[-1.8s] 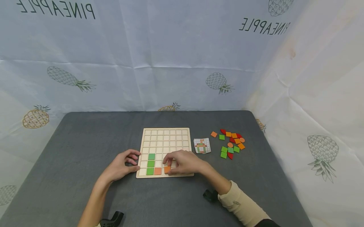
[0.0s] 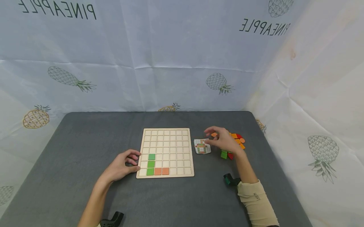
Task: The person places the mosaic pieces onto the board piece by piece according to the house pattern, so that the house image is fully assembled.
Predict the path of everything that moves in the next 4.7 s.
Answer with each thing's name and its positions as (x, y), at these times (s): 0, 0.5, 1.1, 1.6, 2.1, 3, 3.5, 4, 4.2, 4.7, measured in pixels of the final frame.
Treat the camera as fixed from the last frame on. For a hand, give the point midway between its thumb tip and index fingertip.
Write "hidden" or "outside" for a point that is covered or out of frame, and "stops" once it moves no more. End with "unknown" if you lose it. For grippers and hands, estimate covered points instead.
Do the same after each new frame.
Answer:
green square tile: (222, 137) (222, 137) (222, 138) (203, 139) (181, 151) (173, 157) stops
right hand: (206, 139) (220, 138) (221, 139) (202, 141) (179, 153) (170, 158) (172, 157) (178, 154) (185, 154) (206, 153)

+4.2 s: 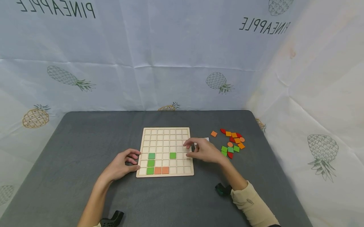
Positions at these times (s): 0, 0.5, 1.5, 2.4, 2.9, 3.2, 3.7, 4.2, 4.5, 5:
green square tile: (224, 153) (224, 154) (223, 155) (223, 155) (212, 154) (199, 155) (177, 160) (173, 162) stops
right hand: (185, 153) (206, 153) (224, 156) (223, 156) (213, 156) (199, 157) (176, 162) (172, 164) (172, 164) (182, 156)

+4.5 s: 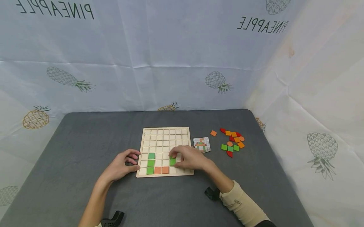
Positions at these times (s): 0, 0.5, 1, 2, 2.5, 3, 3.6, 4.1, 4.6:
green square tile: (224, 147) (224, 147) (224, 147) (224, 147) (224, 147) (222, 148) (212, 149) (193, 152) (177, 162)
right hand: (172, 163) (181, 156) (202, 147) (224, 147) (224, 148) (223, 149) (212, 150) (193, 155) (176, 165)

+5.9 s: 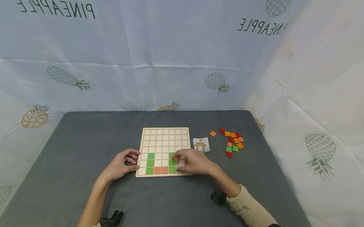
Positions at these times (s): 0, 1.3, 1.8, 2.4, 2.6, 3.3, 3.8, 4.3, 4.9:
bright orange square tile: (236, 141) (236, 141) (236, 141) (236, 141) (236, 141) (235, 141) (228, 138) (209, 137) (186, 139)
right hand: (174, 167) (220, 147) (230, 144) (237, 141) (238, 140) (237, 141) (229, 139) (208, 140) (184, 142)

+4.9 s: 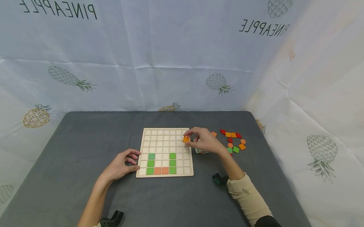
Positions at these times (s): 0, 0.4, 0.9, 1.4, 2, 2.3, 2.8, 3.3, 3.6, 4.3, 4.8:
bright orange square tile: (187, 139) (173, 142) (158, 148) (153, 149) stops
right hand: (185, 142) (171, 144) (156, 150) (150, 151) (153, 149) (162, 144) (181, 140) (198, 136) (209, 135) stops

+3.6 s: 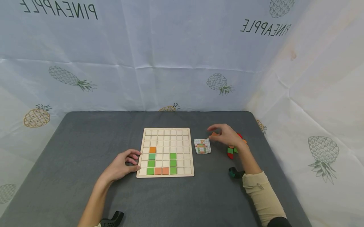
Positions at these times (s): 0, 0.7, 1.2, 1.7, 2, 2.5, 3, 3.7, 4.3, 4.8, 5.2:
salmon-orange square tile: (214, 134) (214, 135) (212, 134) (199, 134) (190, 135) (174, 139) (162, 147) (159, 150) stops
right hand: (209, 135) (213, 136) (211, 135) (198, 136) (188, 137) (172, 142) (158, 149) (157, 152) (166, 147) (192, 139) (212, 134)

